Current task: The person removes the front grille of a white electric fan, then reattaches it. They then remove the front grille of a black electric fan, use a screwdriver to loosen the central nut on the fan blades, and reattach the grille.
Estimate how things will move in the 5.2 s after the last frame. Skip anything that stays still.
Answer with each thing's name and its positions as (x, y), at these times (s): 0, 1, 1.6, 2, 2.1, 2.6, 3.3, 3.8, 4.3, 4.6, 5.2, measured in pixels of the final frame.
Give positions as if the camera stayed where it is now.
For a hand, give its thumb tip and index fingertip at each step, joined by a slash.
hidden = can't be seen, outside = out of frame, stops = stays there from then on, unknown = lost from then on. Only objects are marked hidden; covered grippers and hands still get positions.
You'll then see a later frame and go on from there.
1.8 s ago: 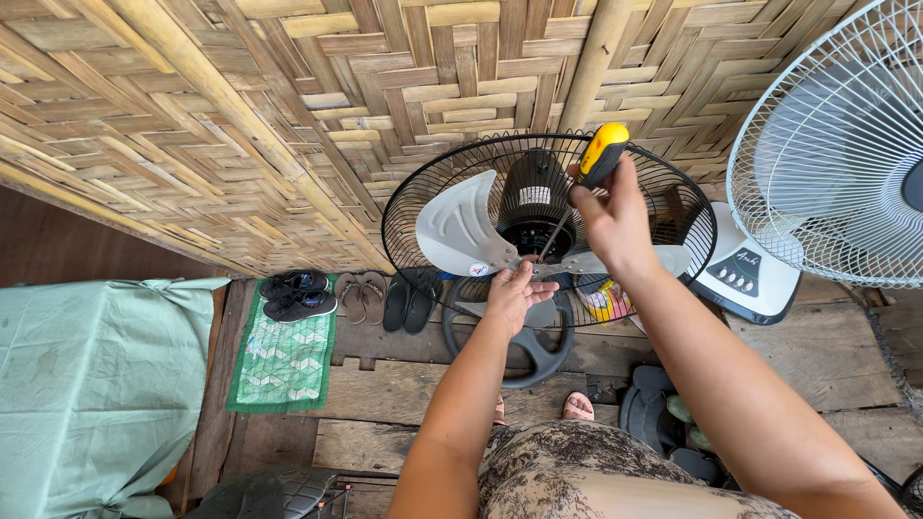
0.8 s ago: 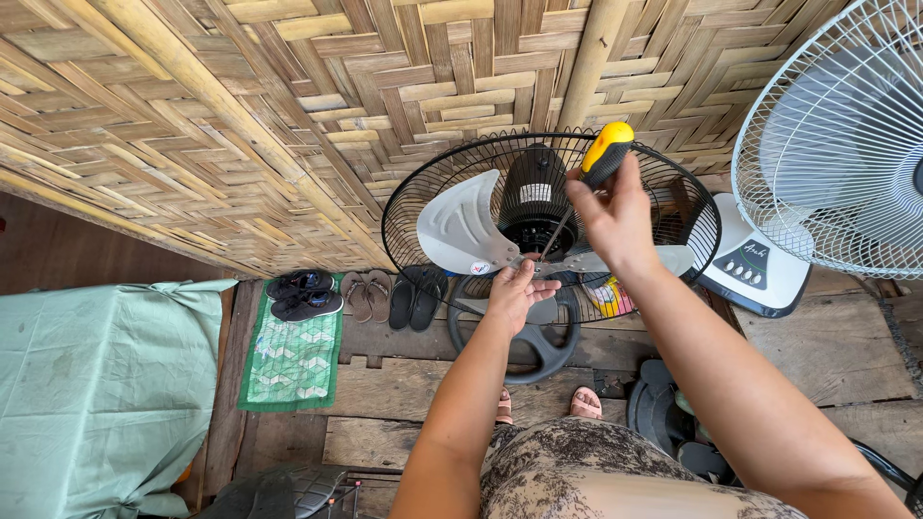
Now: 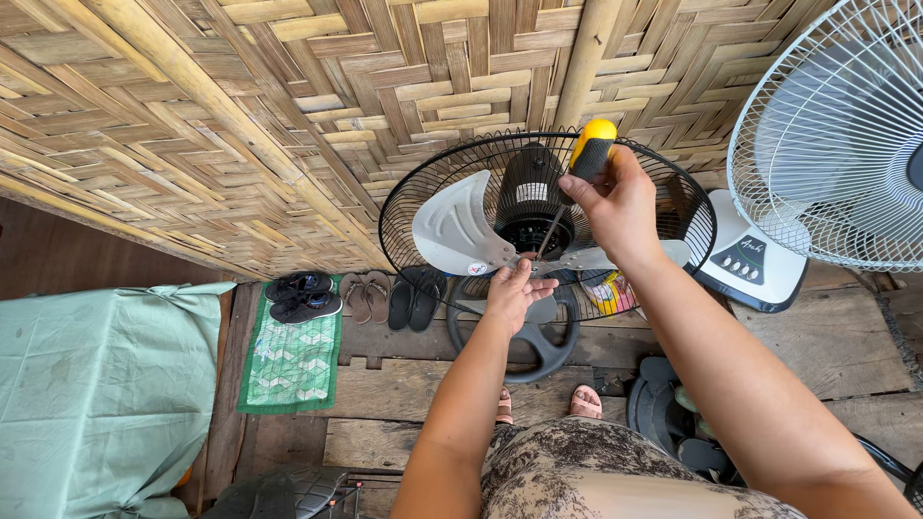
yellow and black screwdriver: (583, 169) (591, 169) (591, 167) (596, 168) (600, 169) (596, 166) (592, 169) (614, 163) (638, 158) (658, 153) (690, 146)
silver three-blade fan propeller: (522, 265) (524, 264) (524, 262) (523, 262) (525, 262) (525, 260) (525, 260) (524, 259) (528, 263) (542, 267) (542, 267)
left hand: (526, 258)/(535, 258) (526, 256)/(537, 256) (525, 255)/(535, 255) (525, 255)/(536, 254) (525, 254)/(536, 254) (526, 254)/(536, 254) (525, 254)/(535, 255) (524, 253)/(533, 250) (520, 260)/(523, 261) (514, 271)/(518, 274) (529, 245)/(535, 252)
right hand: (565, 180)/(588, 164) (576, 180)/(594, 158) (569, 183)/(593, 169) (582, 182)/(598, 167) (585, 182)/(597, 163) (575, 184)/(595, 163) (575, 187)/(592, 164) (596, 177)/(612, 152) (626, 165)/(644, 140) (647, 158)/(667, 132) (683, 141)/(695, 117)

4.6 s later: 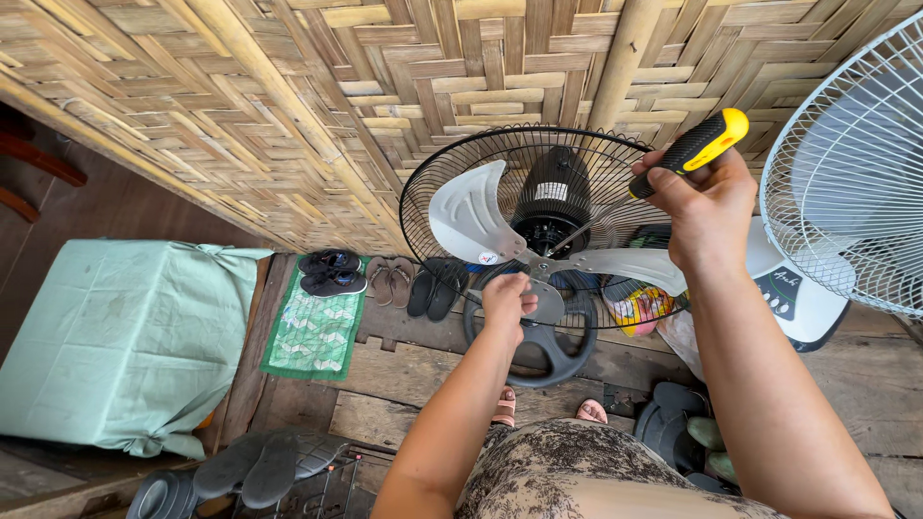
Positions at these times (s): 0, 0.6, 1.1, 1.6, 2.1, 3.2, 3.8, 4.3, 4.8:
yellow and black screwdriver: (668, 167) (698, 162) (665, 173) (519, 266) (452, 311) outside outside outside outside
small metal screw: (547, 255) (548, 251) hidden hidden hidden hidden outside outside hidden
left hand: (522, 272)/(526, 276) (536, 246)/(542, 255) (509, 255)/(516, 268) (463, 274)/(468, 270) (409, 341)/(411, 335) outside outside outside outside
right hand: (656, 171)/(679, 147) (692, 157)/(707, 134) (651, 178)/(666, 153) (513, 284)/(506, 254) (444, 328)/(435, 306) outside outside outside outside

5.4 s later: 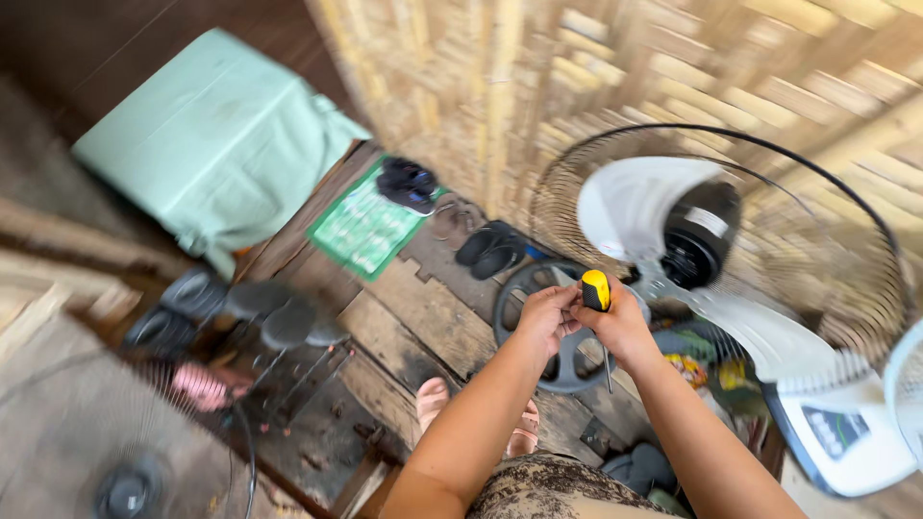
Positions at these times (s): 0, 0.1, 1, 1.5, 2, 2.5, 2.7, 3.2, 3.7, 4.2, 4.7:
yellow and black screwdriver: (597, 300) (626, 306) (901, 296) (877, 276) (867, 276) outside outside (861, 381) (729, 355) (456, 386) (227, 503)
silver three-blade fan propeller: (653, 285) (653, 285) (678, 294) (689, 284) (688, 283) (694, 285) (693, 286) (689, 312) (562, 335) (312, 442) outside
left hand: (570, 291)/(572, 294) (591, 295)/(595, 292) (667, 313)/(673, 299) (668, 305)/(668, 292) (669, 304)/(672, 296) (672, 300)/(679, 288) (672, 295)/(678, 287) (662, 305)/(674, 304) (549, 313)/(556, 309) (318, 402)/(330, 390) outside/(180, 513)
right hand: (574, 314)/(582, 291) (603, 314)/(613, 291) (914, 287)/outside (867, 268)/(899, 258) (856, 268)/(882, 257) outside outside (851, 365)/(866, 353) (712, 346)/(723, 328) (439, 397)/(435, 365) outside/(207, 490)

